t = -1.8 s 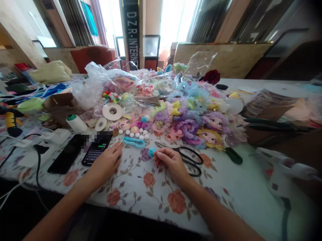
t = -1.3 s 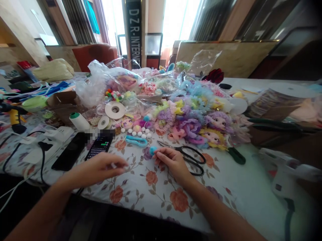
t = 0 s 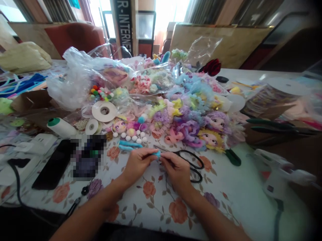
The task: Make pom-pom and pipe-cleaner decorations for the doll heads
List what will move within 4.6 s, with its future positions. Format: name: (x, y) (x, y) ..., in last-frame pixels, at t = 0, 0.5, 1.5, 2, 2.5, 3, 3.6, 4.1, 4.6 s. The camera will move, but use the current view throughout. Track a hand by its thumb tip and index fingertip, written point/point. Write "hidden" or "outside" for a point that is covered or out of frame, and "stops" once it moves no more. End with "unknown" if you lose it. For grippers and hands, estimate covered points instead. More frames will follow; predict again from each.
left hand: (157, 156)/(158, 149) (154, 148)/(152, 138) (156, 153)/(156, 142) (156, 156)/(158, 151) (157, 155)/(158, 153) (159, 158)/(156, 155) (160, 160)/(158, 156) (158, 157)/(160, 155) (157, 156)/(159, 155)

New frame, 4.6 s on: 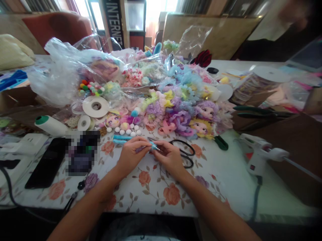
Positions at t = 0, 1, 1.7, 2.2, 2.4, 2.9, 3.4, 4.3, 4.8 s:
light blue pom-pom: (153, 146) (151, 146) (151, 148) (141, 135) (147, 141) (147, 142) (133, 135) (139, 122) (127, 111)
folded light blue pipe cleaner: (122, 140) (122, 140) (122, 140) (122, 140) (122, 140) (122, 140) (122, 140) (128, 139) (131, 139)
left hand: (151, 146)/(153, 145) (146, 139)/(150, 138) (151, 147)/(152, 148) (136, 134)/(134, 135) (144, 138)/(141, 140) (146, 141)/(145, 144) (120, 128)/(118, 126) (135, 143)/(133, 140) (137, 140)/(134, 138)
right hand: (151, 150)/(152, 145) (153, 149)/(153, 144) (150, 149)/(149, 146) (160, 139)/(161, 130) (147, 150)/(148, 130) (152, 146)/(152, 136) (134, 116)/(132, 114) (141, 126)/(139, 121) (130, 118)/(128, 114)

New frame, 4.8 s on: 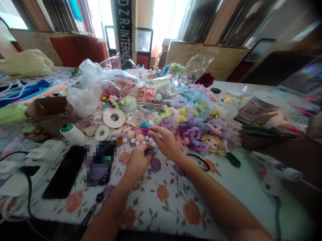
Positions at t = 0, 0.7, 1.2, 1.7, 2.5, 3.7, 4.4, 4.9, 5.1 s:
folded light blue pipe cleaner: (150, 151) (154, 134) (146, 122) stops
purple-haired doll head: (216, 129) (216, 129) (216, 129) (216, 129) (212, 128) (182, 161) (178, 156) (178, 167) (178, 168)
left hand: (156, 153)/(154, 151) (144, 140)/(136, 134) (140, 141)/(136, 138) unknown
right hand: (150, 131)/(147, 127) (156, 136)/(158, 142) (154, 133)/(154, 125) (219, 143)/(214, 140) (222, 118)/(221, 119) (191, 142)/(193, 146) (181, 166)/(179, 155) (185, 171)/(183, 166) (187, 171)/(183, 165)

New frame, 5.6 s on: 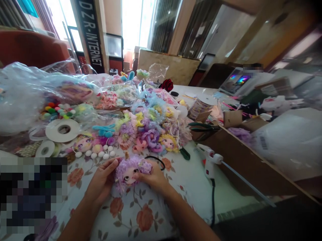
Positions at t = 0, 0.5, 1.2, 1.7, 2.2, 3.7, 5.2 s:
purple-haired doll head: (131, 173) (131, 172) (186, 130) (178, 134) (178, 135) (180, 135) (186, 137)
left hand: (120, 160)/(120, 157) (120, 159)/(119, 157) (163, 143)/(165, 141) (143, 131)/(144, 131) (162, 133)/(161, 133) (132, 147)/(133, 133) (162, 129)/(162, 126)
right hand: (133, 176)/(135, 169) (133, 174)/(136, 168) (190, 132)/(186, 131) (181, 135)/(179, 135) (181, 136)/(179, 135) (183, 137)/(182, 137) (187, 138)/(188, 137)

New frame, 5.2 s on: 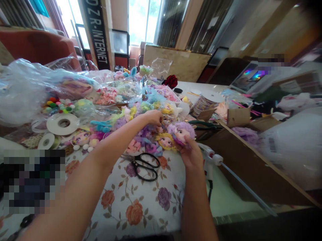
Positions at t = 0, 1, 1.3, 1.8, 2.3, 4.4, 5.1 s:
purple-haired doll head: (182, 134) (170, 141) (166, 142) (164, 147) (162, 150) (166, 136) (166, 137)
yellow-haired doll head: (166, 141) hidden hidden (161, 136) (163, 138) hidden (160, 126)
left hand: (160, 126)/(160, 123) (163, 129)/(163, 131) (166, 123)/(168, 123) (151, 141)/(162, 134) (157, 139)/(159, 139) unknown
right hand: (184, 135)/(185, 134) (170, 139)/(173, 140) (164, 144)/(168, 143) (165, 151)/(167, 145) (165, 154)/(166, 147) (161, 140)/(171, 130) (164, 139)/(172, 130)

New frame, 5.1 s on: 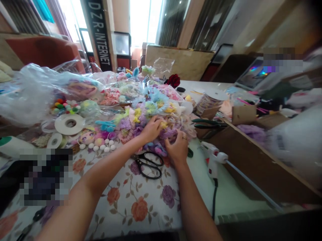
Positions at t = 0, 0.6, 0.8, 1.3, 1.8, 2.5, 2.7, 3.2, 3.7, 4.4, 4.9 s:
purple-haired doll head: (170, 136) (170, 135) (171, 136) (170, 138) (162, 136) stops
black-handled scissors: (146, 163) (146, 163) (146, 163) (146, 163) (139, 160) (127, 175) (123, 179) stops
left hand: (160, 125)/(164, 121) (156, 129)/(165, 127) (156, 128)/(166, 126) (114, 144)/(116, 140) (102, 144)/(106, 142) (106, 150)/(108, 148) (105, 150)/(107, 147) (103, 146)/(106, 143) (116, 156)/(117, 150) (19, 137)/(23, 135) outside
right hand: (168, 138)/(175, 129) (166, 139)/(171, 130) (169, 138)/(175, 130) (170, 137)/(172, 133) (143, 162)/(145, 157) (136, 177)/(133, 170) (134, 160)/(132, 160) (130, 145)/(131, 148) (122, 151)/(124, 155) (123, 156)/(122, 155) (133, 151)/(135, 150)

